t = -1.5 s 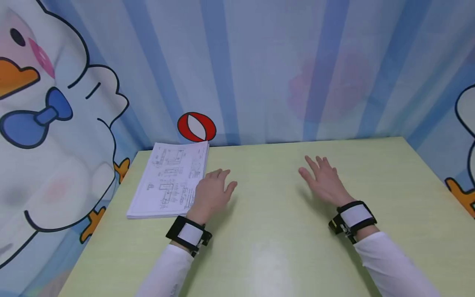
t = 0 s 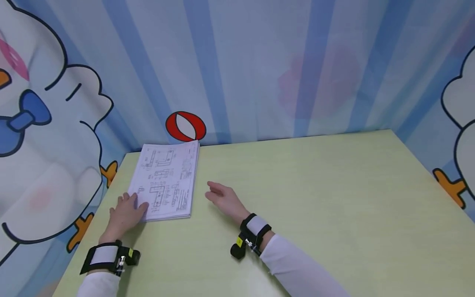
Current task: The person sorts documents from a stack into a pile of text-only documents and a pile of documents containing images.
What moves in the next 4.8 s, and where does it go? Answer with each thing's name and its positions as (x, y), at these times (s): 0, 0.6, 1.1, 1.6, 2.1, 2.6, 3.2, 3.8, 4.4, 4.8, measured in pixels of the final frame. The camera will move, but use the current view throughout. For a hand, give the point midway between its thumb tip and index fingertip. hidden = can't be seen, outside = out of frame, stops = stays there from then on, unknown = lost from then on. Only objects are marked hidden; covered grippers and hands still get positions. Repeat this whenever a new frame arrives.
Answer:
technical drawing sheet: (165, 179) (167, 178) (176, 177) (186, 176) (199, 170) (225, 158) (267, 156) (309, 161) (336, 165) (341, 169)
left hand: (149, 195) (153, 194) (162, 193) (165, 190) (176, 177) (206, 171) (243, 169) (280, 180) (308, 194) (312, 196)
right hand: (210, 184) (193, 187) (195, 187) (209, 186) (228, 177) (255, 170) (294, 165) (335, 169) (359, 173) (364, 175)

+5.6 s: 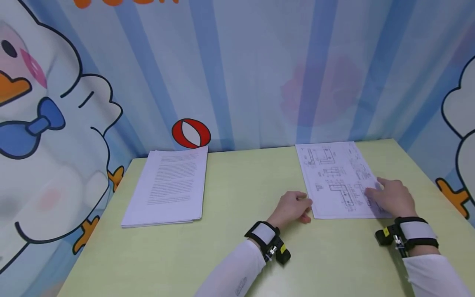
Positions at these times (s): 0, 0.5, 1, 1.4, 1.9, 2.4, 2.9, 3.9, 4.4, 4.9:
text-only sheet: (169, 186) (169, 186) (169, 186) (169, 186) (169, 186) (169, 186) (183, 183) (206, 165) (235, 160) (253, 171)
left hand: (303, 194) (264, 181) (219, 179) (183, 182) (161, 193) (161, 192) (171, 192) (182, 179) (213, 179) (230, 189)
right hand: (362, 182) (333, 171) (288, 178) (260, 178) (229, 180) (214, 184) (205, 187) (234, 178) (262, 174) (277, 185)

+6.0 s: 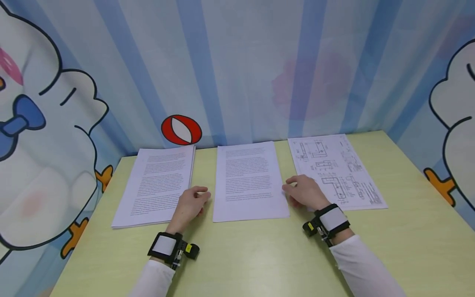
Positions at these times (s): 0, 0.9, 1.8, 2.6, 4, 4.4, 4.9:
text-only sheet: (158, 185) (158, 185) (158, 185) (178, 181) (232, 160) (247, 176) (249, 180)
left hand: (211, 189) (142, 182) (147, 199) (161, 197) (207, 177) (222, 187) (221, 190)
right hand: (280, 181) (234, 177) (199, 191) (197, 190) (260, 175) (272, 185) (278, 186)

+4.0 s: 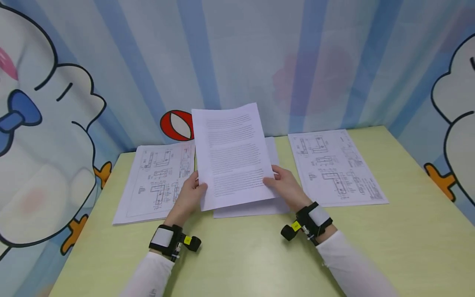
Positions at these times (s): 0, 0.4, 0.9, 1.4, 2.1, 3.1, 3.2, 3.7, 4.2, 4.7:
text-only sheet: (232, 157) (247, 172) (249, 177) stops
technical drawing sheet: (159, 181) (159, 181) (159, 181) (159, 181) (159, 181) (159, 181) (170, 177) (179, 176) (180, 175) (187, 174)
left hand: (207, 174) (222, 184) (221, 186) (218, 184) (163, 166) (150, 190) (151, 189) (161, 189) (167, 189) (168, 187)
right hand: (260, 171) (273, 181) (278, 182) (282, 183) (255, 169) (199, 183) (197, 183) (196, 185) (201, 182) (212, 179)

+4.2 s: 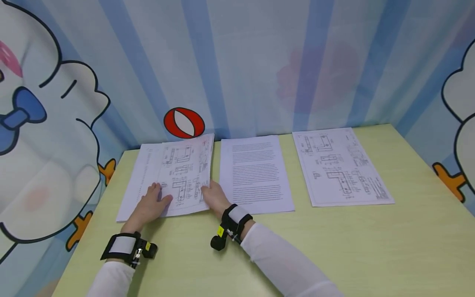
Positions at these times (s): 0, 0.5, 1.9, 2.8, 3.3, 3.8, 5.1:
technical drawing sheet: (183, 175) (191, 174) (248, 146) (304, 142) (328, 149) (339, 159) (340, 165)
left hand: (171, 186) (172, 184) (221, 160) (275, 166) (294, 173) (311, 190) (280, 171)
right hand: (204, 180) (215, 177) (275, 159) (331, 152) (355, 156) (366, 162) (343, 151)

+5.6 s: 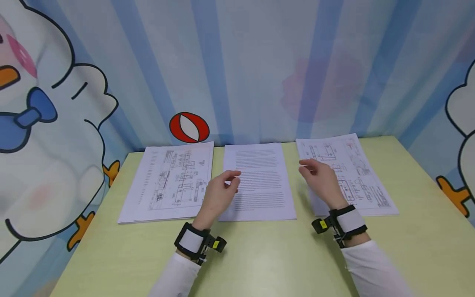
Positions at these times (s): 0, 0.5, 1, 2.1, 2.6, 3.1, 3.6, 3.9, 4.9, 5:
technical drawing sheet with red line: (176, 181) (176, 181) (176, 181) (182, 180) (187, 173) (198, 160) (228, 157) (254, 154) (320, 152) (323, 152)
left hand: (239, 173) (195, 171) (167, 180) (162, 181) (161, 179) (183, 175) (210, 169) (231, 167) (287, 173) (291, 175)
right hand: (295, 163) (259, 167) (225, 182) (203, 187) (212, 181) (228, 171) (255, 168) (278, 165) (342, 161) (346, 162)

